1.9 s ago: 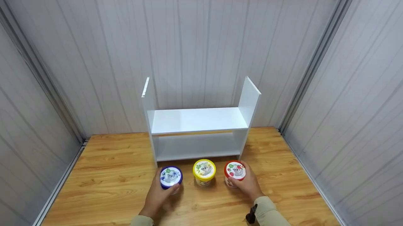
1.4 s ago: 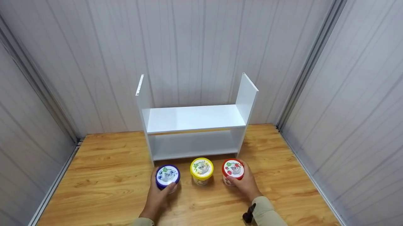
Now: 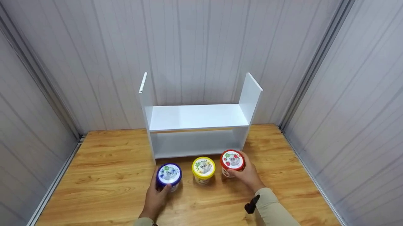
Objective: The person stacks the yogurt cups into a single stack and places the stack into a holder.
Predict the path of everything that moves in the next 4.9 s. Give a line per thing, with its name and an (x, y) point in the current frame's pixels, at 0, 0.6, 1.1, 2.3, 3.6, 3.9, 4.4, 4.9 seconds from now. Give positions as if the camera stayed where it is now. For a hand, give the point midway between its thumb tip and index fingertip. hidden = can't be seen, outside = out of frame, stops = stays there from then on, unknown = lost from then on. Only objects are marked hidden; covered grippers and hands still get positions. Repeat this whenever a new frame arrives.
yogurt cup with red lid: (232, 163) (226, 155) (217, 152) (196, 155) (180, 161) (177, 162) (172, 163) (170, 164)
right hand: (231, 159) (226, 152) (217, 149) (195, 151) (180, 157) (177, 157) (172, 158) (169, 160)

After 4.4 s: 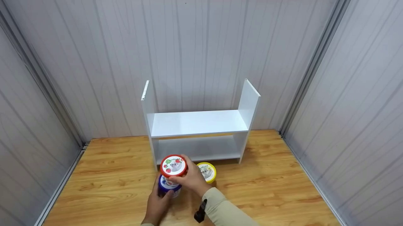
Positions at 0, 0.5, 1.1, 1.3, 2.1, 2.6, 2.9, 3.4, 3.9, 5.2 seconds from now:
right hand: (173, 164) (170, 165) (171, 166) (171, 166) (179, 166) (192, 165) (197, 166) (203, 168) (205, 171) (203, 171)

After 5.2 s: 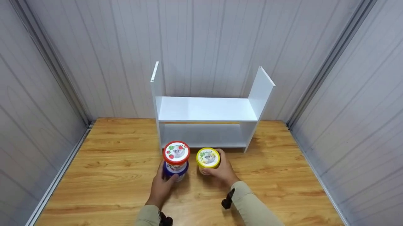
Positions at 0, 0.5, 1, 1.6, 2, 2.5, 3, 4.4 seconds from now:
yogurt cup with yellow lid: (208, 161) (207, 156) (209, 153) (209, 149) (208, 145) (207, 143) (205, 140) (194, 136)
right hand: (208, 158) (208, 154) (209, 151) (209, 146) (208, 143) (207, 140) (205, 138) (194, 132)

